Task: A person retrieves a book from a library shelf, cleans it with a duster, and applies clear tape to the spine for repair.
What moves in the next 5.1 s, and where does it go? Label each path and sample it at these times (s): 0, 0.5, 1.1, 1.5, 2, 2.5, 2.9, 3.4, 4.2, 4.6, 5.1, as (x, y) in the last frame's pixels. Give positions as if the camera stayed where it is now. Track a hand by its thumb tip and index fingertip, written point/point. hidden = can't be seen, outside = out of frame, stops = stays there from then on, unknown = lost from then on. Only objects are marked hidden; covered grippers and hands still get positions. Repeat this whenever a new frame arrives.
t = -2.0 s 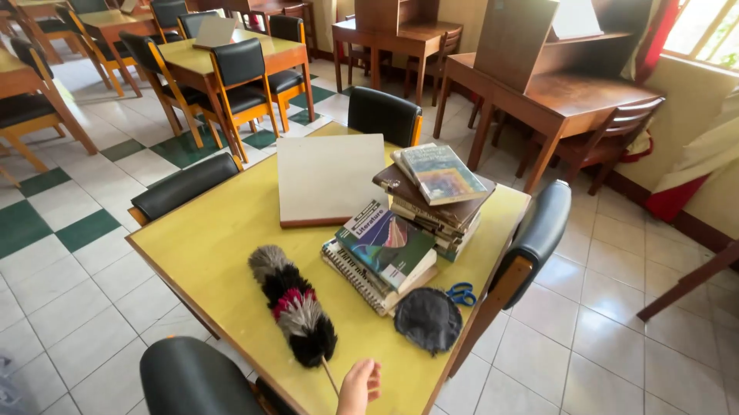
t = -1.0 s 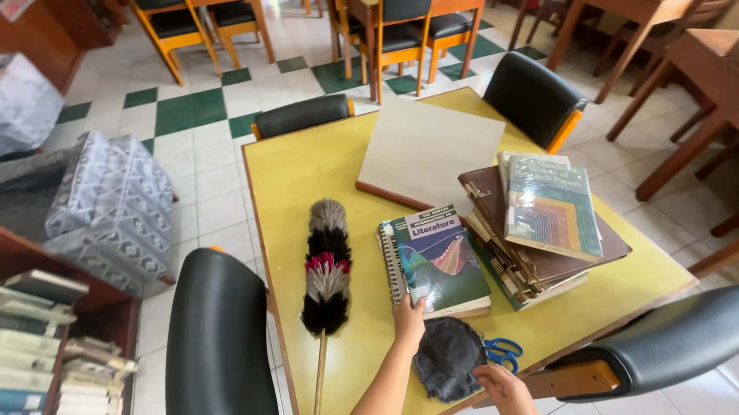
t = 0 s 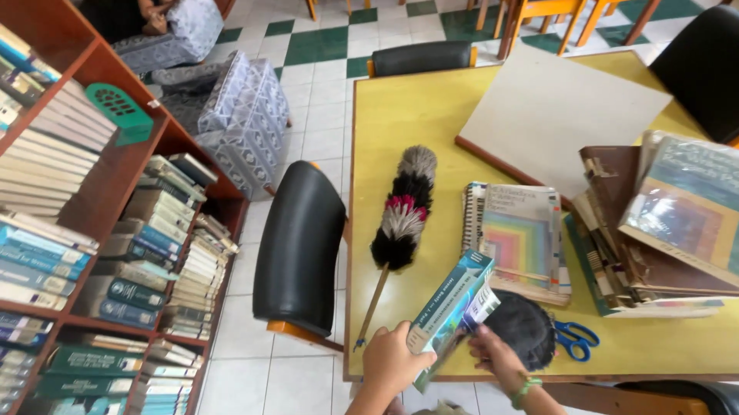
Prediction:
thick Literature paperback with teal spine: (455, 317) (416, 294) (429, 310) (448, 298) (447, 284) (452, 285) (466, 289) (466, 290) (452, 311) stops
left hand: (435, 356)/(416, 343) (421, 348)/(400, 337) (435, 402)/(403, 330) (454, 371)/(432, 308) (425, 342)/(435, 295) (429, 266)/(452, 261) (450, 281)/(439, 266) (435, 334)/(439, 329) (341, 385)/(350, 386) (352, 407)/(355, 404) (387, 409)/(380, 392)
right hand: (482, 330)/(480, 326) (431, 304)/(428, 291) (452, 304)/(447, 304) (471, 294)/(452, 301) (465, 279)/(451, 291) (469, 284)/(458, 279) (493, 289)/(476, 286) (484, 306)/(496, 284) (481, 313)/(501, 288) (406, 356)/(404, 352) (461, 333)/(450, 329)

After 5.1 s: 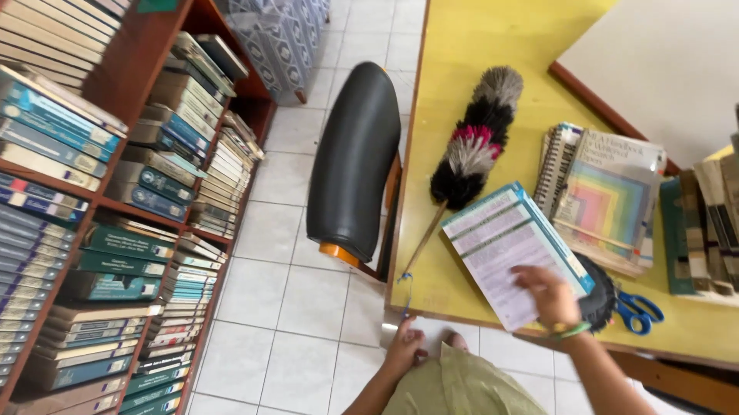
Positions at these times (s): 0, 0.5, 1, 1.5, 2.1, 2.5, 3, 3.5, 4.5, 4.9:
blue-handled scissors: (632, 309) (632, 309) (625, 306) (624, 305) (623, 304) (625, 304) (625, 305) (625, 304) (649, 342) (585, 370)
left hand: (424, 333)/(416, 316) (425, 328)/(420, 320) (428, 328)/(421, 320) (441, 328)/(432, 323) (429, 321)/(422, 318) (429, 322)/(422, 319) (430, 321)/(429, 319) (429, 319)/(422, 315) (425, 339)/(423, 336) (432, 322)/(428, 325)
right hand: (526, 280)/(513, 274) (653, 311)/(650, 301) (640, 319)/(637, 297) (639, 318)/(636, 295) (641, 320)/(637, 296) (643, 321)/(638, 296) (643, 320)/(637, 295) (644, 320)/(639, 295) (659, 373)/(642, 361) (603, 389)/(591, 388)

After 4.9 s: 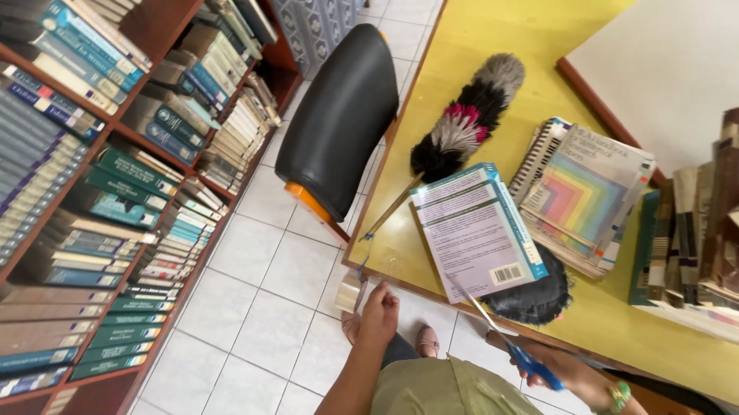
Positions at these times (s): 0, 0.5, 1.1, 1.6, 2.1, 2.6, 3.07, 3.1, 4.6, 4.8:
blue-handled scissors: (512, 347) (470, 314) (445, 305) (441, 303) (443, 300) (455, 321) (599, 229) (600, 222) (624, 217) (624, 217)
short strip of clear tape: hidden hidden (379, 287) (380, 289) (378, 288) (360, 321) (425, 274) (432, 272) (526, 248) (527, 247)
left hand: (384, 283)/(380, 286) (382, 294)/(382, 293) (379, 293)/(374, 294) (379, 295)/(376, 295) (380, 296)/(377, 294) (365, 322)/(363, 320) (430, 277)/(424, 279) (437, 274)/(432, 276) (529, 242)/(520, 244) (532, 246)/(521, 246)
right hand: (522, 364)/(513, 365) (481, 319)/(496, 335) (458, 313)/(470, 324) (452, 309)/(467, 322) (460, 307)/(469, 316) (477, 324)/(480, 334) (601, 261)/(614, 247) (599, 257)/(611, 241) (534, 253)/(531, 254) (528, 254)/(528, 254)

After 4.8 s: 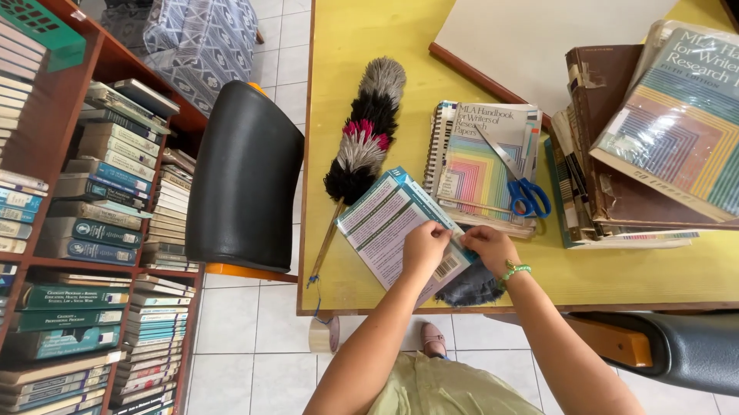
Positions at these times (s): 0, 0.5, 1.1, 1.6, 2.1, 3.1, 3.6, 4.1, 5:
left hand: (456, 235)/(449, 237) (453, 234)/(445, 232) (451, 237)/(444, 236) (452, 240)/(442, 238) (450, 243)/(441, 240) (446, 243)/(435, 240) stops
right hand: (461, 240)/(463, 239) (459, 242)/(472, 237) (464, 249)/(476, 242) (467, 248)/(463, 242) (468, 248)/(460, 242) (451, 257)/(454, 234) (451, 260)/(469, 255) (450, 257)/(460, 251) (449, 257)/(462, 250)

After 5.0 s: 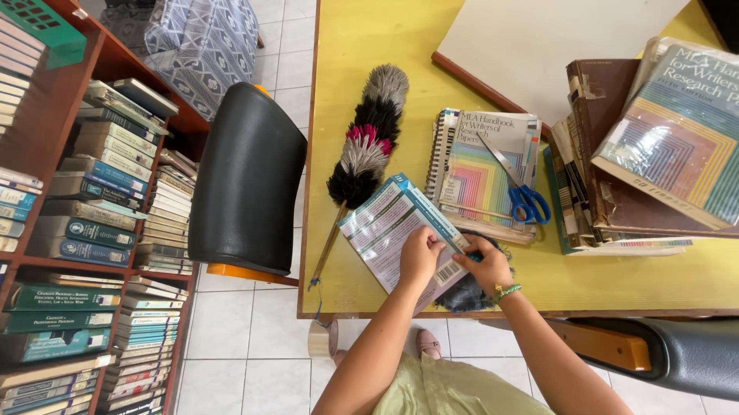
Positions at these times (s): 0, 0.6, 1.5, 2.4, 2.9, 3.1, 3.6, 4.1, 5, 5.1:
blue-handled scissors: (518, 189) (518, 189) (518, 189) (518, 189) (518, 189) (518, 189) (518, 189) (520, 182) (436, 350) (411, 372)
roll of clear tape: (322, 339) (322, 339) (320, 346) (305, 376) (302, 373) (303, 376) (302, 371) (312, 389) outside outside
black, grey and pink feather duster: (369, 138) (369, 138) (369, 138) (369, 138) (369, 138) (373, 130) (391, 95) stops
left hand: (447, 245)/(435, 242) (438, 247)/(433, 244) (318, 348)/(319, 347) (302, 373)/(305, 375) (304, 373)/(304, 382) (304, 376)/(301, 385) (306, 372)/(305, 362) (308, 384)/(308, 392) (304, 410)/(299, 398) (305, 414)/(302, 403)
right hand: (450, 259)/(463, 252) (463, 267)/(462, 245) (499, 218)/(491, 210) (311, 323)/(318, 318) (312, 263)/(303, 260) (326, 247)/(313, 244) (456, 178)/(459, 178) (536, 211)/(539, 215) (451, 371)/(427, 342) (430, 378)/(427, 376)

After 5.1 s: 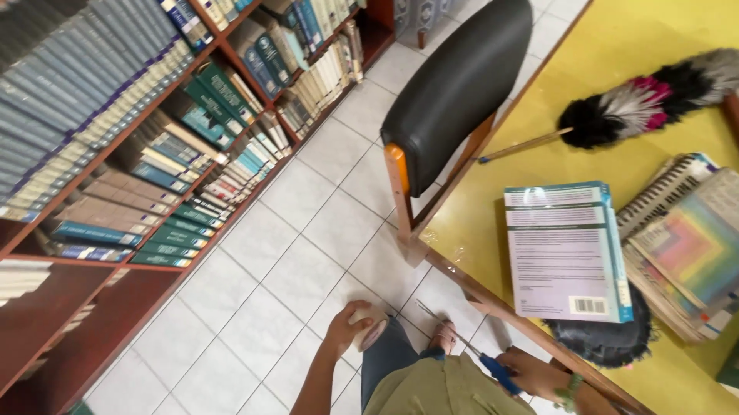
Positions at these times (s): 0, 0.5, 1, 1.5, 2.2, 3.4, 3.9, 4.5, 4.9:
blue-handled scissors: (484, 359) (425, 350) (410, 348) (405, 358) (384, 297) (442, 245) (490, 281) (536, 334) (474, 351)
roll of clear tape: (369, 326) (357, 335) (351, 334) (336, 341) (363, 340) (433, 309) (441, 295) stops
left hand: (370, 319)/(369, 308) (364, 322)/(363, 311) (359, 319)/(360, 312) (342, 330)/(345, 326) (371, 340)/(370, 303) (448, 287)/(434, 290) (377, 260)/(389, 268) (376, 281)/(373, 277) (372, 304)/(368, 302)
right hand: (503, 377)/(497, 372) (436, 362)/(434, 370) (423, 364)/(419, 372) (414, 373)/(411, 373) (379, 316)/(390, 310) (467, 260)/(462, 249) (492, 300)/(504, 287) (517, 357)/(530, 354) (471, 372)/(487, 373)

